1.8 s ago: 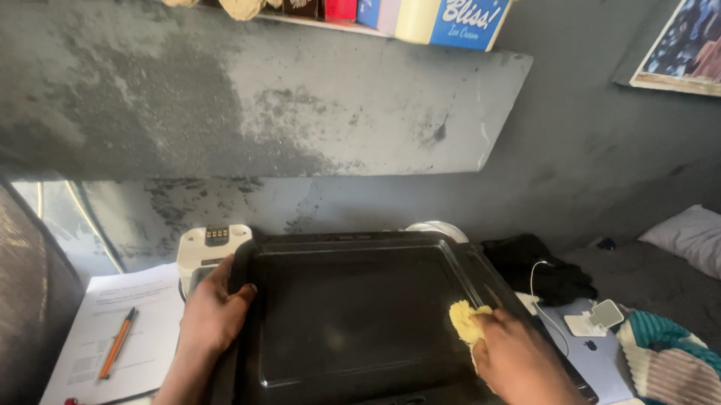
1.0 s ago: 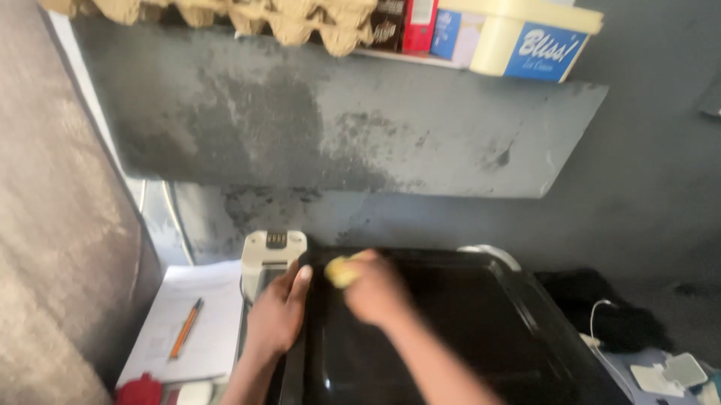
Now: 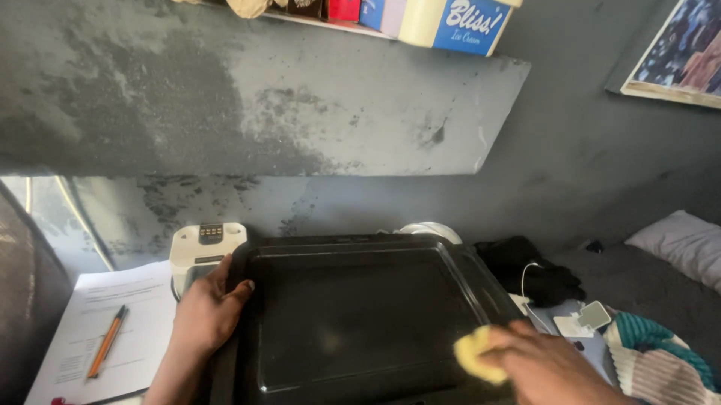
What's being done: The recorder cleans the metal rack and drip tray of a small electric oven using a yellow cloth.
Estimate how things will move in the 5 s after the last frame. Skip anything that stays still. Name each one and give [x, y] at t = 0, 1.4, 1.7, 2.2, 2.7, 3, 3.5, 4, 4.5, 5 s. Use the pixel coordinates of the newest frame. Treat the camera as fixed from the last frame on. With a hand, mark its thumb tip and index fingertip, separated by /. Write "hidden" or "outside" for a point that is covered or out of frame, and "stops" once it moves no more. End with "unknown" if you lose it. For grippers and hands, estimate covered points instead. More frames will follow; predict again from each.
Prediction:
frayed yellow cloth: [479, 354] [348, 297] [286, 346] [377, 251] [285, 389] [420, 340] [305, 259] [243, 333] [266, 300] [371, 291]
left hand: [246, 286]/[222, 257] [238, 282]/[215, 251] [237, 281]/[220, 251] [241, 279]/[214, 251] [232, 276]/[212, 255] [235, 275]/[214, 255] [211, 261]/[216, 260] [221, 272]/[214, 254] [231, 270]/[208, 259] [231, 263]/[220, 256]
right hand: [493, 390]/[464, 364] [346, 332]/[351, 294] [321, 377]/[292, 353] [386, 270]/[375, 249] [331, 403]/[309, 401] [446, 362]/[440, 364] [307, 278]/[304, 247] [256, 354]/[242, 320] [276, 283]/[277, 266] [381, 254]/[365, 260]

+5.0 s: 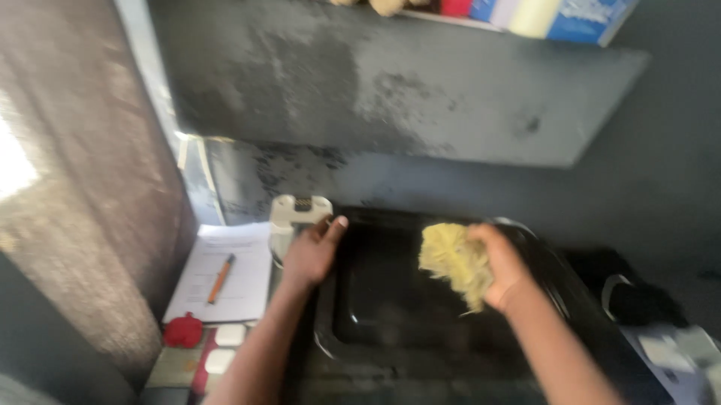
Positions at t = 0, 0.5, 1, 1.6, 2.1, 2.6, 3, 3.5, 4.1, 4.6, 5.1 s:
black metal drip tray: [439, 287] [444, 286] [450, 175] [468, 271] [449, 286] [437, 282] [439, 286] [447, 287] [443, 285] [449, 288] [443, 290]
frayed yellow cloth: [455, 261] [544, 298] [590, 208] [613, 293] [605, 328] [489, 275] [482, 270] [348, 267] [459, 233] [376, 336] [336, 326]
left hand: [341, 217]/[327, 214] [351, 235]/[333, 225] [324, 124]/[300, 110] [313, 289]/[317, 278] [306, 307]/[320, 295] [312, 249]/[309, 249] [326, 240]/[324, 243] [330, 241]/[324, 241] [331, 242]/[326, 238] [325, 239]/[322, 238] [331, 240]/[328, 239]
right hand: [469, 228]/[451, 234] [542, 270]/[560, 270] [595, 175]/[585, 189] [588, 311]/[590, 287] [597, 317]/[573, 295] [501, 285]/[490, 258] [482, 291]/[470, 259] [363, 288]/[354, 259] [461, 250]/[457, 227] [393, 352]/[363, 328] [351, 349]/[334, 331]

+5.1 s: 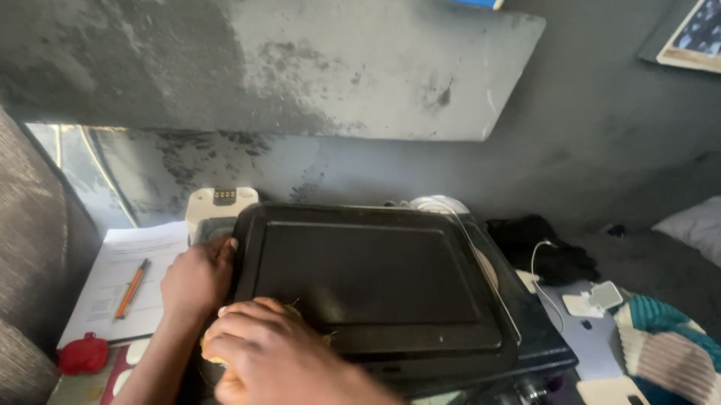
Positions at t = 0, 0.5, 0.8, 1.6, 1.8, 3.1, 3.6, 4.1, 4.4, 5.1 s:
black metal drip tray: [363, 281] [358, 277] [360, 277] [362, 283] [366, 280] [372, 288] [365, 291] [371, 290] [371, 285] [374, 292]
frayed yellow cloth: [216, 349] [408, 342] [454, 339] [250, 257] [251, 279] [264, 233] [326, 229] [449, 236] [469, 256] [532, 378]
left hand: [231, 242]/[231, 240] [228, 242]/[230, 238] [229, 242]/[229, 237] [210, 231]/[213, 272] [212, 232]/[216, 270] [233, 244]/[228, 242] [228, 247]/[226, 243] [232, 250]/[231, 247] [232, 244]/[230, 242] [239, 247]/[237, 251]
right hand: [235, 372]/[216, 353] [440, 366]/[410, 348] [477, 358]/[454, 349] [244, 237]/[228, 233] [239, 256]/[231, 254] [269, 209]/[269, 201] [331, 209]/[323, 210] [457, 223]/[450, 215] [472, 233]/[468, 225] [543, 367]/[544, 353]

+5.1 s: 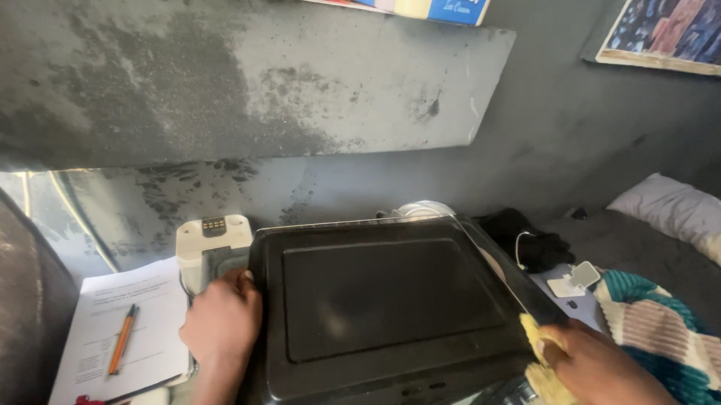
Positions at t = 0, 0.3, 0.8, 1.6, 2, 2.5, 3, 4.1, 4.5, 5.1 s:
frayed yellow cloth: [542, 362] [546, 360] [494, 370] [437, 379] [246, 393] [269, 336] [270, 273] [309, 241] [445, 227] [372, 267]
right hand: [552, 351]/[549, 337] [548, 354]/[555, 347] [510, 400]/[488, 373] [460, 404]/[437, 376] outside/[259, 395] [252, 313]/[253, 292] [250, 260]/[245, 249] [304, 226]/[289, 225] [444, 212]/[431, 210] [377, 280]/[359, 258]

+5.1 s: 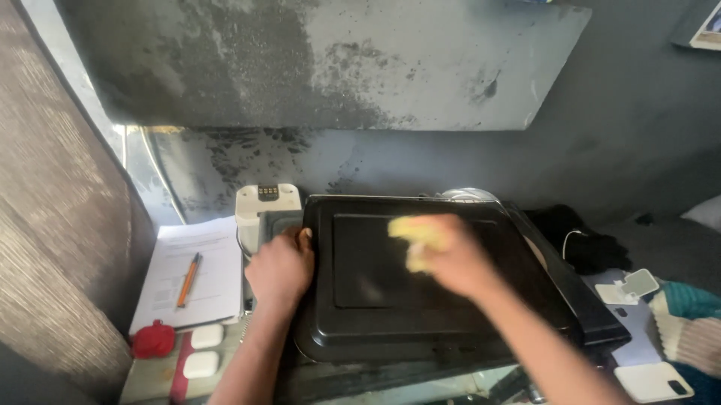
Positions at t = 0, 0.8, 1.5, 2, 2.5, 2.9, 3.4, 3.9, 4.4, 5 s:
black metal drip tray: [434, 270] [435, 275] [432, 269] [429, 272] [430, 274] [423, 270] [413, 273] [406, 272] [414, 273] [417, 277]
frayed yellow cloth: [417, 239] [404, 247] [390, 219] [509, 279] [324, 290] [508, 307] [313, 290] [517, 286] [347, 289] [364, 226]
right hand: [420, 251]/[404, 229] [359, 262]/[385, 215] [385, 243]/[396, 209] [507, 289]/[487, 256] [327, 292]/[312, 258] [505, 336]/[481, 306] [324, 335]/[315, 300] [521, 299]/[502, 273] [362, 336]/[354, 303] [359, 214]/[362, 194]

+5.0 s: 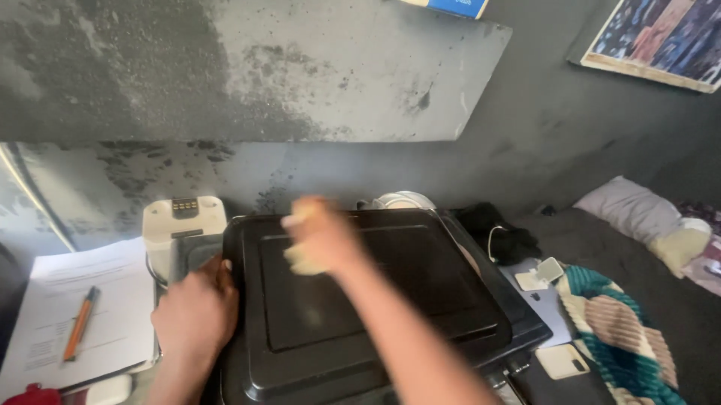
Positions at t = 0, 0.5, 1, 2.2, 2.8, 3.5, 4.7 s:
frayed yellow cloth: [303, 245] [384, 288] [248, 293] [433, 318] [396, 282] [422, 281] [350, 255]
left hand: [230, 267]/[224, 265] [215, 265]/[216, 267] [218, 268]/[217, 263] [208, 265]/[206, 263] [213, 265]/[209, 260] [431, 297]/[406, 266] [355, 207]/[331, 192]
right hand: [297, 233]/[299, 210] [390, 299]/[378, 262] [243, 326]/[247, 282] [447, 311]/[424, 289] [425, 258]/[432, 240] [426, 289]/[423, 261] [423, 217]/[414, 209]

